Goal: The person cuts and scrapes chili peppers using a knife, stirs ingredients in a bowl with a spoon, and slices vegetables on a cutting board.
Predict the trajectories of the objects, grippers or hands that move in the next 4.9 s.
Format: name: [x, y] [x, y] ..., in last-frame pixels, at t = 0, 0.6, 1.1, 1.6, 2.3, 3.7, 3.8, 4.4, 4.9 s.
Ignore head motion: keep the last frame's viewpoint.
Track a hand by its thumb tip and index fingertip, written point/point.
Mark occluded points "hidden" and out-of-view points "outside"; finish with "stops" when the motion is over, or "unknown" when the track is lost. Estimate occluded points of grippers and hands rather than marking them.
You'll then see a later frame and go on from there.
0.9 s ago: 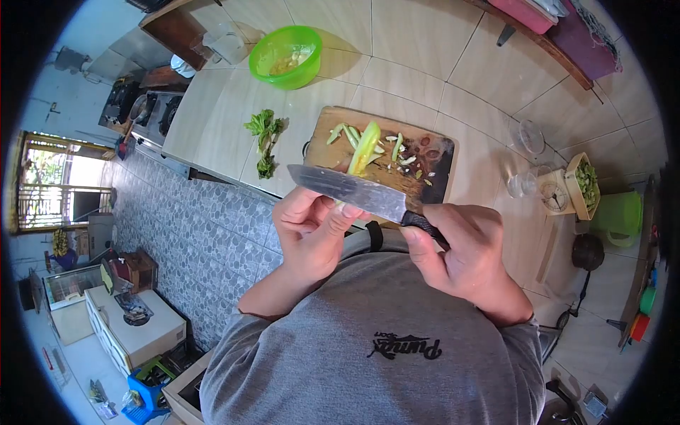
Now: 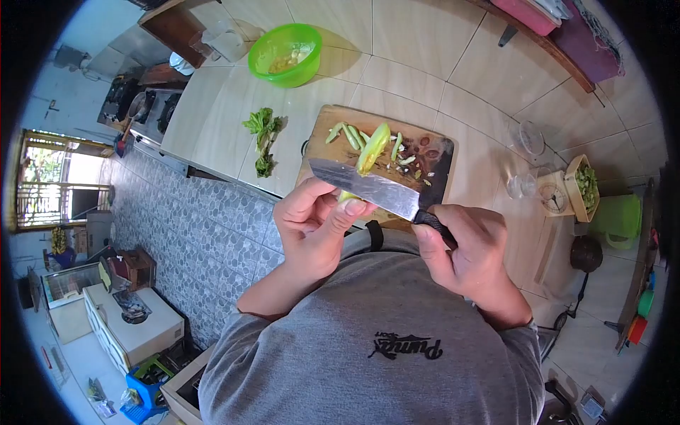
kitchen knife with black handle: [385, 195] [379, 186] [377, 184] [376, 183] [408, 146] [377, 172] [370, 180] stops
pale green cucumber wedge: [364, 161] [357, 160] [362, 166] [365, 171] [370, 162] [377, 147] [377, 150] [371, 153] [372, 152]
left hand: [358, 207]/[351, 180] [350, 206]/[341, 176] [352, 212]/[341, 178] [355, 216]/[343, 182] [368, 189]/[363, 157] [347, 194]/[361, 172] [346, 189]/[361, 166] [343, 188]/[356, 164] [338, 186]/[352, 167]
right hand: [414, 229]/[436, 223] [410, 218]/[430, 212] [410, 221]/[430, 212] [408, 222]/[430, 211] [433, 190]/[450, 184] [407, 211]/[425, 203] [405, 214]/[423, 206] [399, 216]/[417, 207] [399, 216]/[417, 207]

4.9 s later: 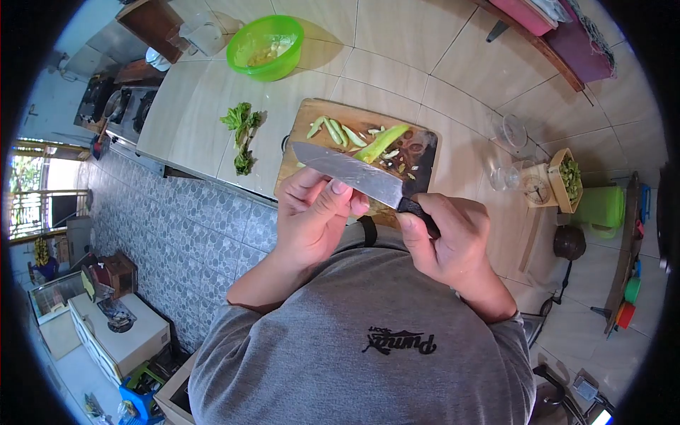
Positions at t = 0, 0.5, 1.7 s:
kitchen knife with black handle: [369, 181] [373, 180] [385, 146]
pale green cucumber wedge: [371, 152] [367, 149] [359, 161]
left hand: [335, 188]/[350, 167] [332, 178]/[343, 157] [340, 188]/[349, 153]
right hand: [399, 218]/[416, 208] [400, 215]/[419, 206] [412, 191]/[430, 177]

